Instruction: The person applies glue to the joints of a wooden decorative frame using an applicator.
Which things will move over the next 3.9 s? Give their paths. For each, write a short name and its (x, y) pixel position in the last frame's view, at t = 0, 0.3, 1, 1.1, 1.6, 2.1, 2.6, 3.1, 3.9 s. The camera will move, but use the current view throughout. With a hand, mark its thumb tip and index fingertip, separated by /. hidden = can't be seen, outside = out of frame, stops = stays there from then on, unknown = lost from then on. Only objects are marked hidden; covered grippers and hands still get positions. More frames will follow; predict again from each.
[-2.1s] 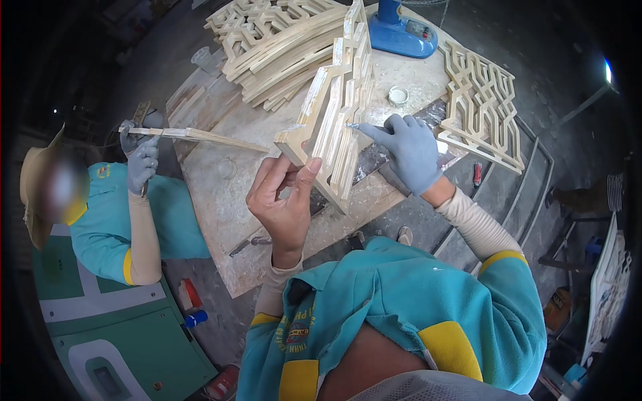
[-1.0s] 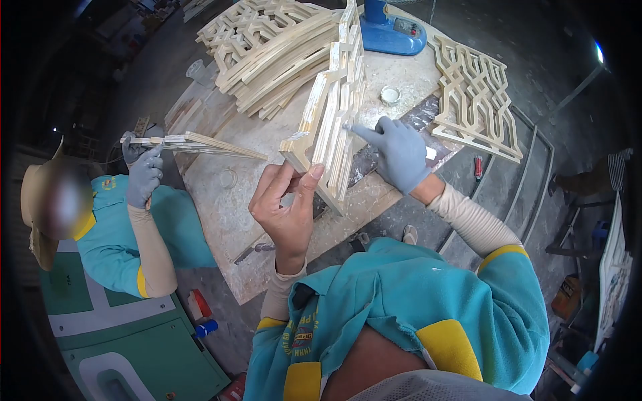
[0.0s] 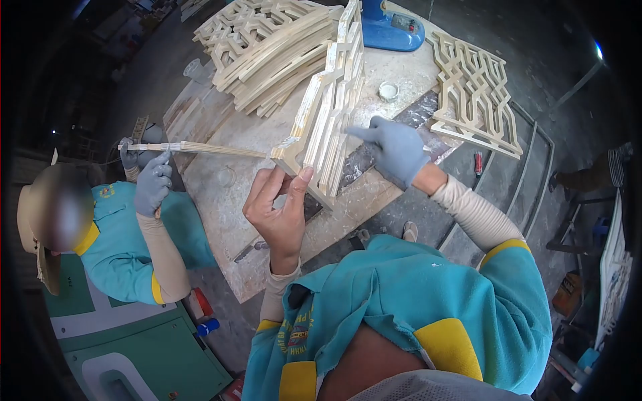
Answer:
wooden lattice frame: (333, 100) (329, 103) (328, 121) (330, 120) (323, 114) (311, 116) (331, 122) (325, 120) (324, 121)
thin flat glue applicator: (381, 140) (367, 179) (363, 172) (365, 169) (354, 192) (358, 172) (380, 178) (362, 174) (359, 175)
left hand: (304, 171)/(291, 153) (299, 183)/(285, 173) (295, 198)/(285, 191) (295, 198)/(285, 191) (279, 191)/(272, 184) (261, 176)/(251, 163) (289, 195)/(280, 188) (283, 193)/(276, 186) (281, 194)/(275, 186)
right hand: (375, 147)/(348, 134) (364, 175)/(339, 169) (359, 179)/(333, 161) (359, 177)/(334, 159) (353, 187)/(331, 172) (352, 168)/(340, 153) (379, 182)/(356, 164) (360, 177)/(340, 160) (349, 177)/(327, 160)

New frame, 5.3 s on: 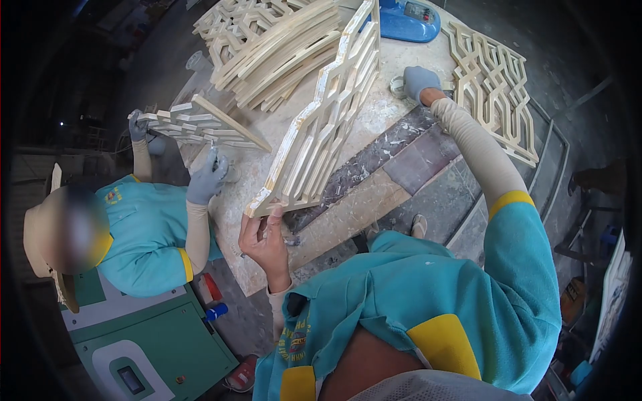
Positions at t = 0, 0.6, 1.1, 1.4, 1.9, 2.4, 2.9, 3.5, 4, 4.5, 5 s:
wooden lattice frame: (331, 115) (318, 123) (315, 127) stops
thin flat glue applicator: (411, 86) (370, 159) (362, 151) (357, 174) (352, 193) (354, 198) (363, 170) (361, 188) (347, 203) (343, 201) (349, 201)
right hand: (409, 82)/(410, 80) (369, 161)/(341, 160) (361, 156)/(328, 160) (353, 179)/(324, 176) (345, 192)/(320, 185) (345, 197)/(321, 185) (353, 177)/(330, 163) (353, 185)/(332, 171) (340, 202)/(319, 190) (336, 205)/(318, 196) (343, 210)/(325, 200)

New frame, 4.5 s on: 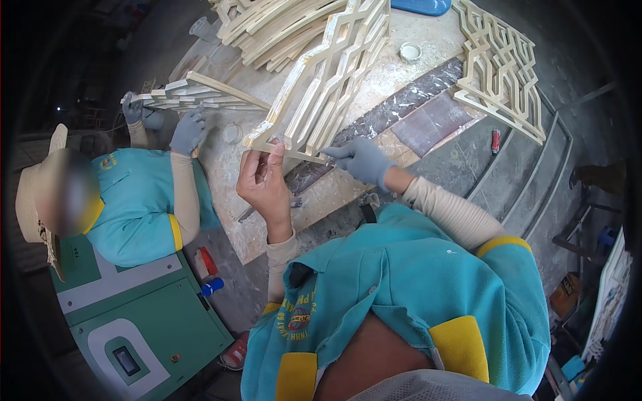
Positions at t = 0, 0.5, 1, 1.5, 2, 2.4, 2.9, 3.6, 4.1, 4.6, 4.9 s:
wooden lattice frame: (330, 74) (328, 74) (342, 66) (352, 64) (351, 64) (352, 65) (350, 66) (341, 80) (340, 80) (332, 90) (331, 94)
thin flat glue applicator: (351, 157) (357, 157) (386, 163) (396, 165) (402, 151) (396, 153) (394, 160) (378, 167) (372, 163) (388, 135) (384, 135)
left hand: (278, 145)/(271, 138) (276, 143)/(269, 136) (310, 115)/(291, 99) (317, 106)/(294, 86) (314, 105)/(295, 89) (316, 107)/(296, 88) (315, 113)/(295, 91) (299, 162)/(290, 152) (290, 162)/(282, 153) (270, 181)/(262, 173) (269, 189)/(259, 178)
right hand: (344, 160)/(325, 151) (351, 166)/(332, 156) (380, 169)/(349, 144) (383, 166)/(352, 142) (385, 158)/(353, 135) (378, 160)/(357, 138) (383, 167)/(353, 144) (369, 165)/(344, 153) (360, 165)/(340, 153) (377, 135)/(361, 117) (374, 135)/(354, 115)

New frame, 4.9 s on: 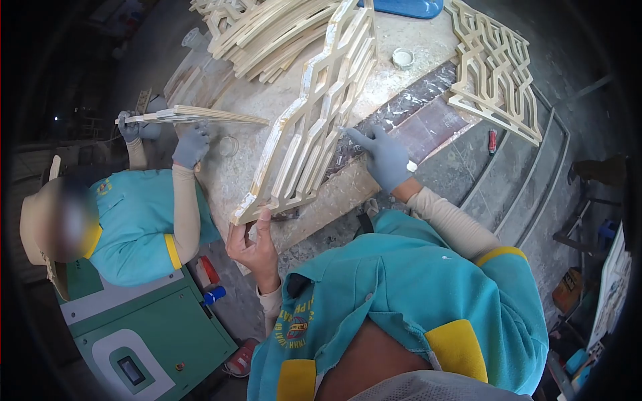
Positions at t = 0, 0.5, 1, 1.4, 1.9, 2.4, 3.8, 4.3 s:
thin flat glue applicator: (377, 147) (387, 145) (374, 136) (374, 138) (372, 145) (378, 147) (363, 143) (359, 161)
right hand: (367, 147)/(346, 129) (379, 147)/(358, 126) (364, 140)/(347, 122) (367, 141)/(345, 121) (360, 144)/(340, 127) (366, 146)/(359, 138) (355, 151)/(338, 141) (349, 164)/(330, 156)

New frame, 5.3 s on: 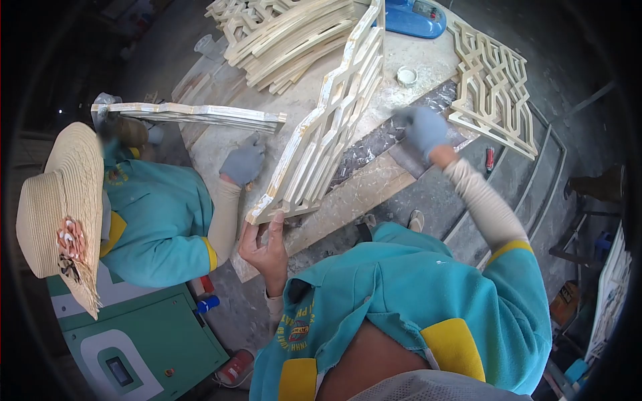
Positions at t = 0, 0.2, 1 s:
thin flat glue applicator: (413, 120) (427, 80) (424, 92)
left hand: (278, 213)/(268, 202) (287, 209)/(278, 198) (281, 196)/(274, 189)
right hand: (403, 122)/(397, 113) (426, 79)/(424, 77) (416, 94)/(416, 95)

